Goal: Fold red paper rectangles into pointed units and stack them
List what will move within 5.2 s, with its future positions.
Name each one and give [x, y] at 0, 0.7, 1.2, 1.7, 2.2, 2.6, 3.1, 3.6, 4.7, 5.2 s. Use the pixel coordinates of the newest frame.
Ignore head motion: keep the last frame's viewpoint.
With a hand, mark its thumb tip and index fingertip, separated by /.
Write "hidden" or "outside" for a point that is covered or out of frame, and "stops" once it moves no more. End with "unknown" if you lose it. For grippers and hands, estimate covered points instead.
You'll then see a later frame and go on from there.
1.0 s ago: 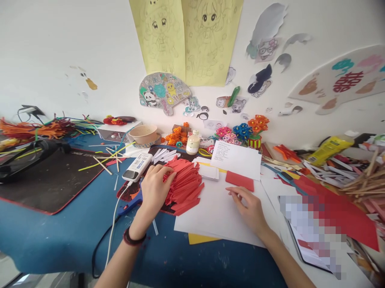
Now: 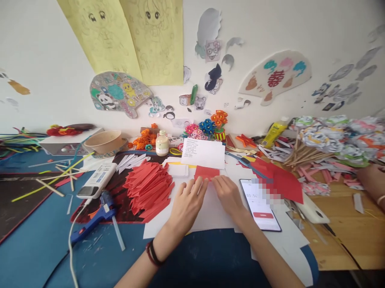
red paper rectangle: [206, 174] [207, 203] [204, 201] [204, 201] [203, 202] [203, 202] [204, 202] stops
left hand: [199, 193]/[207, 182] [198, 208]/[201, 211] [198, 218]/[205, 206] [199, 218]/[205, 206] [198, 219]/[205, 207] [198, 220]/[205, 207] [197, 219]/[204, 208] [197, 218]/[204, 207] [200, 210]/[204, 205] [201, 208]/[202, 206]
right hand: [216, 183]/[211, 184] [218, 206]/[211, 211] [211, 196]/[210, 200] [215, 219]/[204, 205] [215, 219]/[205, 208] [215, 218]/[206, 207] [215, 217]/[204, 208] [217, 219]/[207, 207] [225, 217]/[213, 208] [214, 207]/[207, 201]

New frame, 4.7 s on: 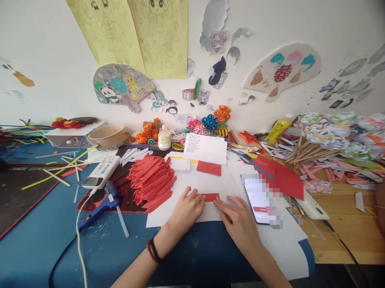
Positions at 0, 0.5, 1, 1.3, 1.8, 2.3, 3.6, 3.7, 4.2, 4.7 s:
left hand: [201, 202]/[205, 198] [202, 200]/[203, 198] [198, 190]/[199, 195] [196, 189]/[199, 194] [200, 188]/[195, 194] [204, 187]/[202, 187] [198, 191]/[202, 186] [198, 191]/[202, 186] [197, 192]/[201, 186] [193, 190]/[200, 185]
right hand: [225, 209]/[214, 200] [215, 199]/[208, 193] [207, 195]/[210, 199] [216, 197]/[219, 204] [218, 183]/[223, 191] [210, 185]/[204, 179] [208, 190]/[205, 184] stops

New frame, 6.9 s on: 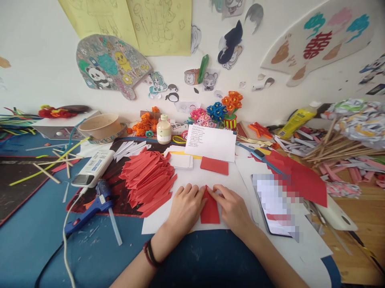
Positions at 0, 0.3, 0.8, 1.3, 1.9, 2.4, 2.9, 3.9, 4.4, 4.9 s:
red paper rectangle: [209, 206] [211, 207] [211, 207] [208, 208] [213, 197] [210, 206] [206, 205] stops
left hand: [205, 198]/[206, 187] [201, 198]/[208, 185] [200, 200]/[208, 187] [203, 189]/[201, 193] [206, 189]/[203, 184] [202, 193]/[200, 194] [200, 192]/[203, 191] [200, 194]/[205, 190] [194, 192]/[202, 192] [202, 197]/[204, 190]
right hand: [226, 198]/[207, 190] [226, 198]/[208, 189] [224, 197]/[210, 189] [226, 201]/[212, 195] [229, 192]/[230, 201] [220, 204]/[223, 208] [214, 195]/[215, 194] [213, 193]/[208, 188] [212, 193]/[206, 187] [214, 190]/[216, 189]

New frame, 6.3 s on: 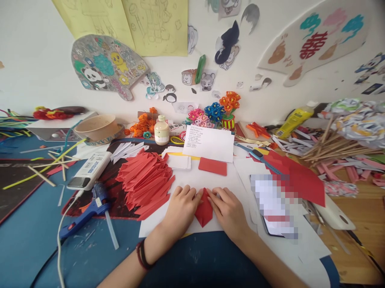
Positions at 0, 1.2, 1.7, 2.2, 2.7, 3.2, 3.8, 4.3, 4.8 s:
red paper rectangle: [204, 208] [203, 208] [204, 209] [203, 209] [203, 209] [204, 209] [202, 212] [203, 216] [208, 208]
left hand: [200, 198]/[203, 190] [199, 196]/[205, 190] [197, 197]/[204, 191] [197, 198]/[203, 193] [200, 199]/[200, 194] [200, 198]/[201, 195] [201, 199]/[205, 197] [191, 215]/[188, 213] [198, 209]/[196, 206]
right hand: [212, 198]/[206, 191] [210, 201]/[203, 192] [210, 202]/[203, 194] [213, 203]/[203, 193] [212, 203]/[203, 190] [213, 204]/[208, 193] [216, 194]/[212, 192] [214, 205]/[217, 204] [220, 204]/[219, 201]

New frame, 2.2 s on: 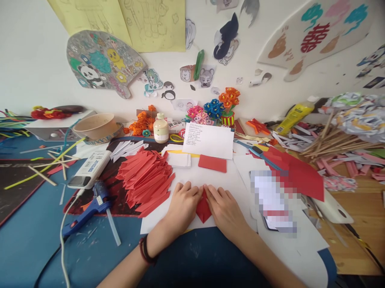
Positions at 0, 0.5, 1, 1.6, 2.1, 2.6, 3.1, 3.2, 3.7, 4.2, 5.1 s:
red paper rectangle: [203, 206] [203, 205] [204, 206] [203, 208] [203, 213] [208, 205] [204, 201] [204, 199] [209, 195] stops
left hand: [197, 195]/[203, 190] [200, 196]/[200, 191] [200, 195]/[201, 192] [201, 196]/[205, 194] [192, 212]/[189, 209] [198, 205]/[196, 203] [196, 201]/[192, 207] [195, 199]/[191, 206] [198, 194]/[195, 200] [199, 192]/[195, 196] [198, 189]/[201, 186]
right hand: [213, 199]/[203, 190] [212, 200]/[203, 187] [213, 201]/[208, 190] [216, 191]/[212, 189] [214, 201]/[217, 200] [220, 200]/[219, 197] [218, 208]/[218, 215] [217, 208]/[217, 215] [217, 204]/[217, 208] [217, 193]/[216, 190] [215, 189]/[214, 187]

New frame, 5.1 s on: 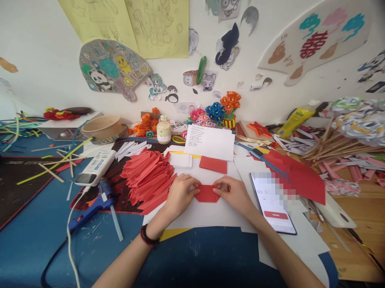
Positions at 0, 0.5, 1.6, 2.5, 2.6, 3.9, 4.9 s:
red paper rectangle: [207, 194] [207, 195] [208, 197] [207, 197] [207, 197] [206, 197] [205, 202]
left hand: [198, 189]/[201, 186] [197, 187]/[202, 191] [202, 198]/[204, 194] [201, 196]/[203, 194] [201, 196]/[203, 192] [196, 193]/[197, 192] [196, 186]/[196, 190]
right hand: [215, 189]/[214, 187] [215, 188]/[213, 190] [216, 194]/[210, 190] [217, 193]/[209, 191] [218, 193]/[210, 192] [218, 193]/[212, 192] [208, 196]/[208, 197]

